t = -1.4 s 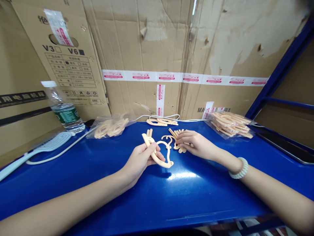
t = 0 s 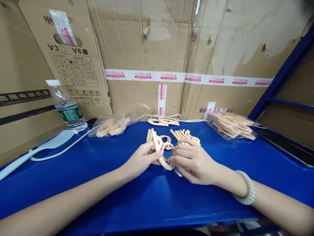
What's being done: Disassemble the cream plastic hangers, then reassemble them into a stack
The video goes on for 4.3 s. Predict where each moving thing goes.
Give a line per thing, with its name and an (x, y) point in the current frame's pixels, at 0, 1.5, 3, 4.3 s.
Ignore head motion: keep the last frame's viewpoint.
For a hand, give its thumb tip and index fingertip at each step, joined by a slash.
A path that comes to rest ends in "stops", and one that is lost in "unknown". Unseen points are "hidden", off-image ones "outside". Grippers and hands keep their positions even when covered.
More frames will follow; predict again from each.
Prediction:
cream curved hanger arm: (160, 156) (153, 155) hidden hidden
cream hanger hook: (170, 147) (157, 185) (151, 179) (149, 184)
cream hanger end piece: (158, 142) (189, 161) (188, 170) (189, 174)
left hand: (168, 152)/(166, 148) (161, 151)/(167, 144) (164, 157)/(166, 151) (159, 160)/(157, 165)
right hand: (176, 163)/(168, 165) (174, 144)/(171, 142) (169, 154)/(167, 165) (167, 160)/(169, 171)

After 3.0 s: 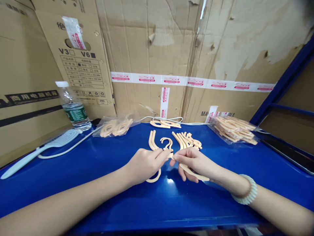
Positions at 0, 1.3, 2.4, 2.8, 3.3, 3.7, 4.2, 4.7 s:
cream curved hanger arm: hidden hidden hidden hidden (138, 153) (145, 150) (157, 157) (160, 155)
cream hanger hook: (154, 180) (151, 185) (153, 185) (153, 184) (149, 153) (160, 141) (169, 147) (176, 164)
cream hanger end piece: (190, 172) (191, 176) (191, 177) (190, 177) (204, 127) (196, 141) stops
left hand: (166, 159)/(169, 153) (162, 161)/(159, 166) (157, 162)/(160, 167) (157, 160)/(161, 162) (151, 132)/(149, 140) (147, 131)/(148, 135) (157, 137)/(158, 140) (156, 136)/(153, 135)
right hand: (172, 156)/(169, 167) (169, 162)/(171, 173) (169, 162)/(173, 173) (171, 159)/(174, 171) (198, 126)/(195, 127) (196, 137)/(191, 139) (176, 171)/(165, 158) (174, 170)/(173, 165)

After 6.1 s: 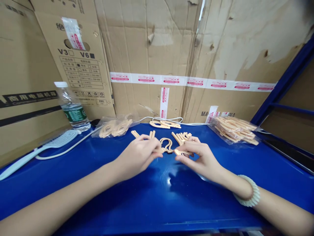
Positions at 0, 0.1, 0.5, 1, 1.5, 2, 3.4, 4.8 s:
cream curved hanger arm: (145, 142) (142, 141) (145, 145) (144, 144) (145, 143) (146, 144) (150, 138) (150, 138)
cream hanger hook: (183, 153) (182, 149) (184, 144) (182, 144) (164, 140) (162, 140) (166, 138) (166, 138)
left hand: (160, 152)/(159, 154) (154, 146)/(154, 147) (147, 150)/(151, 154) (147, 151)/(152, 152) (149, 153)/(148, 153) (149, 154)/(149, 153) (153, 149)/(158, 150) (155, 149)/(160, 150)
right hand: (175, 159)/(175, 157) (175, 155)/(176, 152) (177, 147)/(177, 147) (177, 147)/(176, 146) (167, 149)/(163, 149) (167, 142)/(162, 142) (187, 122)/(182, 122) (183, 152)/(177, 147)

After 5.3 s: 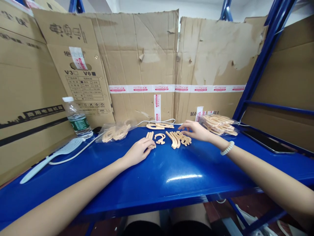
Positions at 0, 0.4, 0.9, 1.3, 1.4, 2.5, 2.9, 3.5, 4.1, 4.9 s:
cream folding plastic hanger: (165, 125) (165, 125) (162, 125) (169, 122) (169, 122) (158, 151) (155, 148) (155, 145) (156, 163) (149, 165)
cream hanger end piece: hidden hidden hidden hidden hidden (158, 134) (151, 131) (148, 132) (176, 143) (176, 144)
cream curved hanger arm: hidden hidden hidden hidden hidden (164, 154) (164, 153) (166, 149) (161, 167) (153, 169)
left hand: (152, 147)/(156, 148) (152, 147)/(156, 148) (152, 148)/(156, 149) (152, 148)/(157, 148) (152, 146)/(157, 146) (158, 142)/(159, 148) (153, 138)/(154, 142) (149, 134)/(150, 138) (159, 148)/(162, 151) (157, 152)/(159, 159)
right hand: (181, 132)/(178, 131) (171, 124)/(171, 122) (165, 127)/(166, 126) (174, 122)/(173, 123) (175, 123)/(174, 123) (166, 145)/(161, 137) (167, 143)/(163, 140) (168, 138)/(171, 141) (165, 146)/(165, 147) (167, 146)/(162, 149)

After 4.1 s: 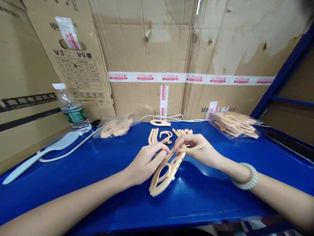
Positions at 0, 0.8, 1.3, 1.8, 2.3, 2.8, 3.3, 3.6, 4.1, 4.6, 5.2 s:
cream folding plastic hanger: (164, 174) (155, 176) (156, 178) (156, 172) (157, 155) (160, 155) (163, 159) (163, 159) (162, 159) (165, 157) (163, 150)
cream hanger end piece: (192, 148) (193, 151) (199, 176) (204, 163) (199, 138) (198, 137) hidden hidden hidden hidden hidden
cream curved hanger arm: (170, 178) (159, 179) (159, 182) (161, 175) (167, 152) (168, 150) (172, 156) (172, 156) (171, 154) (178, 150) (189, 141)
cream hanger end piece: hidden hidden hidden hidden (154, 143) (155, 145) (157, 148) (157, 148) (157, 147) (160, 142) (154, 137)
left hand: (168, 152)/(171, 156) (164, 157)/(167, 164) (167, 159)/(164, 169) (171, 152)/(167, 164) (161, 141)/(164, 135) (162, 144)/(164, 134) (162, 146)/(167, 137) (162, 146)/(167, 137) (160, 142)/(165, 136) (169, 148)/(171, 145) (164, 140)/(163, 148)
right hand: (175, 151)/(175, 151) (180, 152)/(172, 155) (181, 162)/(175, 163) (188, 154)/(181, 158) (202, 136)/(192, 129) (179, 166)/(165, 163) (193, 145)/(188, 140) (197, 141)/(193, 139) (175, 173)/(170, 171) (173, 165)/(173, 167) (181, 151)/(181, 158)

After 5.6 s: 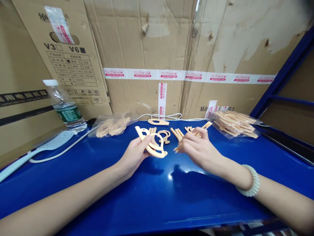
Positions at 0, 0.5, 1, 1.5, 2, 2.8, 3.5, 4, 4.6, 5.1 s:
cream folding plastic hanger: (153, 146) (153, 146) (157, 149) (156, 158) (159, 161) (153, 167) (147, 173) (139, 159) (139, 159) (146, 162)
cream hanger end piece: (145, 133) (145, 133) (150, 136) (157, 138) (165, 137) (189, 168) (178, 156) (212, 129) (206, 134) (202, 136)
left hand: (155, 135)/(156, 142) (153, 136)/(156, 142) (161, 144)/(160, 146) (165, 148)/(162, 143) (164, 149)/(166, 147) (162, 156)/(165, 152) (161, 154)/(159, 162) (158, 139)/(158, 149) (158, 139)/(158, 147) (157, 137)/(156, 145)
right hand: (183, 145)/(181, 150) (191, 141)/(187, 145) (182, 151)/(170, 149) (178, 162)/(168, 159) (176, 157)/(166, 146) (171, 156)/(171, 162) (174, 156)/(173, 161) (202, 116)/(205, 123) (201, 123)/(201, 124) (199, 123)/(199, 119)

